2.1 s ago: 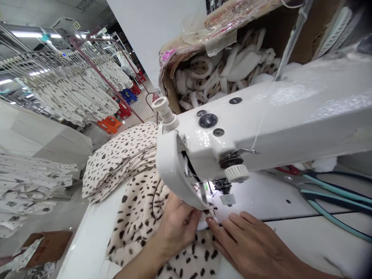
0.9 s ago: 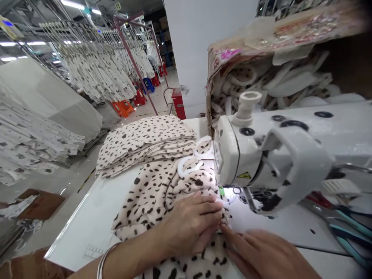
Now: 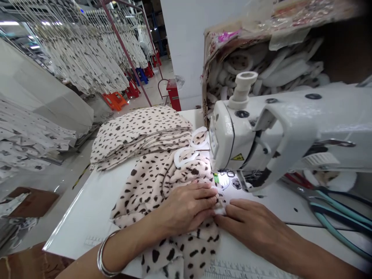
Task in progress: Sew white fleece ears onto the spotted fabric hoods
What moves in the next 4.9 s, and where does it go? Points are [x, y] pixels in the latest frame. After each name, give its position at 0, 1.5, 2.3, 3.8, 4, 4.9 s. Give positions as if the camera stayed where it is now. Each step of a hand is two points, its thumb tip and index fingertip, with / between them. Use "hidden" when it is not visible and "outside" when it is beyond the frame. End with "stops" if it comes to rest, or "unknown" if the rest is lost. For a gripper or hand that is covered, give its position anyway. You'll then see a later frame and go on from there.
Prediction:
spotted fabric hood with white fleece ears: [166, 198] [166, 191] [165, 189] [167, 192] stops
red-handled thread snips: [298, 181] [298, 181] [298, 181] hidden hidden [248, 196]
left hand: [216, 210]/[220, 203] [212, 198]/[218, 197] [212, 194]/[217, 193] [208, 193]/[216, 194] [209, 193]/[217, 194] [217, 195]/[222, 189]
right hand: [224, 219]/[218, 223] [232, 215]/[215, 206] [232, 206]/[216, 199] [289, 170]/[289, 177] unknown

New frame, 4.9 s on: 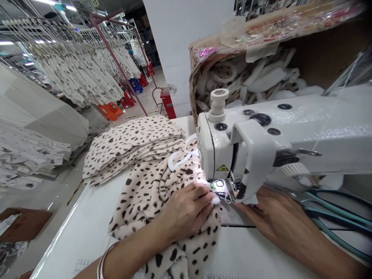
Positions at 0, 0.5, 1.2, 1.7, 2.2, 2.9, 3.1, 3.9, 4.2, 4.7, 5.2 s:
red-handled thread snips: [244, 203] [243, 204] [239, 202] [237, 197] [237, 199] [234, 198] [234, 197] hidden hidden hidden hidden
left hand: [212, 205]/[218, 197] [211, 199]/[216, 200] [207, 197]/[217, 195] [206, 193]/[216, 193] [210, 198]/[217, 196] [211, 196]/[213, 194] [208, 192]/[210, 197] [204, 188]/[206, 194] [200, 187]/[207, 192] stops
right hand: [242, 196]/[250, 210] [241, 198]/[249, 210] [242, 194]/[246, 205] [239, 190]/[242, 199] [242, 191]/[247, 204] [238, 192]/[248, 203] [238, 191]/[245, 200] [254, 181]/[250, 180] [258, 176]/[254, 173] [258, 177]/[253, 169] [255, 176]/[252, 168]

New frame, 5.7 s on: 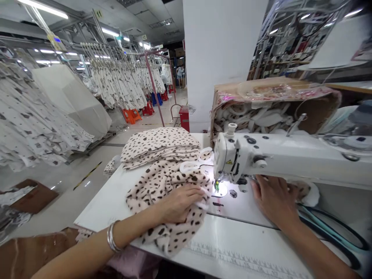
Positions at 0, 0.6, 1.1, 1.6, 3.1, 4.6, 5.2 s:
spotted fabric hood with white fleece ears: [171, 200] [161, 219] [182, 208] [178, 209] [214, 194] [217, 195] [216, 198]
left hand: [192, 206]/[208, 203] [180, 187]/[182, 188] [197, 210]/[201, 203] [196, 211]/[202, 199] [204, 191]/[215, 187] [222, 212]/[230, 207] [219, 215]/[230, 212]
right hand: [256, 183]/[257, 178] [191, 233]/[182, 216] [211, 213]/[208, 198] [206, 230]/[201, 208] [236, 211]/[234, 188] [249, 199]/[243, 195] [256, 221]/[250, 209]

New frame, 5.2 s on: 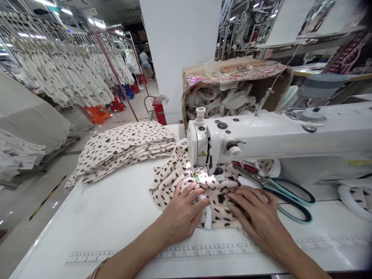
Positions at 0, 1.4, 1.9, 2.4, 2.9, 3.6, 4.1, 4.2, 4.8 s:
spotted fabric hood with white fleece ears: [196, 192] [199, 193] [199, 194] [194, 193] [192, 188] [193, 191] [192, 187] [191, 187] [189, 182]
left hand: [201, 210]/[211, 203] [201, 211]/[206, 207] [199, 212]/[205, 207] [199, 209]/[204, 205] [199, 210]/[202, 203] [196, 214]/[199, 210] [196, 205]/[198, 203] [196, 205]/[198, 204] [196, 199]/[198, 197]
right hand: [235, 206]/[229, 195] [226, 229]/[228, 194] [247, 213]/[234, 199] [210, 193]/[204, 195] [203, 208]/[199, 200] [204, 210]/[199, 188] [206, 206]/[204, 181] [209, 211]/[202, 188] [208, 205]/[201, 190]

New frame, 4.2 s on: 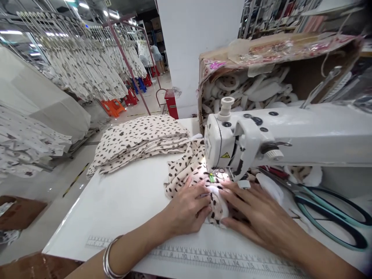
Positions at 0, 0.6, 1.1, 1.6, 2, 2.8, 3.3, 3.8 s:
spotted fabric hood with white fleece ears: [205, 188] [203, 182] [202, 176] [201, 176] [201, 174] [200, 170] [193, 165] [193, 164]
left hand: [210, 208]/[212, 207] [210, 202]/[213, 200] [208, 189]/[211, 188] [208, 187]/[210, 189] [209, 186]/[209, 184] [204, 190]/[215, 190] [204, 187]/[212, 190] [194, 184]/[211, 183]
right hand: [225, 217]/[218, 191] [224, 210]/[216, 192] [223, 193]/[217, 181] [224, 192]/[219, 185] [222, 191]/[221, 189] [231, 196]/[218, 188] [231, 197]/[215, 187] [233, 189]/[215, 179]

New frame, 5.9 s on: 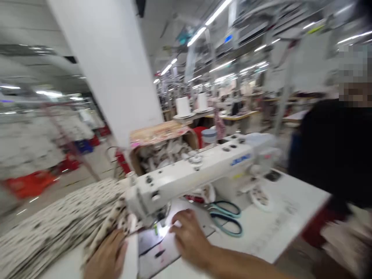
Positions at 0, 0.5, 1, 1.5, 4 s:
spotted fabric hood with white fleece ears: [110, 229] outside outside outside hidden
right hand: [175, 236]/[168, 236] [163, 276]/[165, 263] outside outside unknown

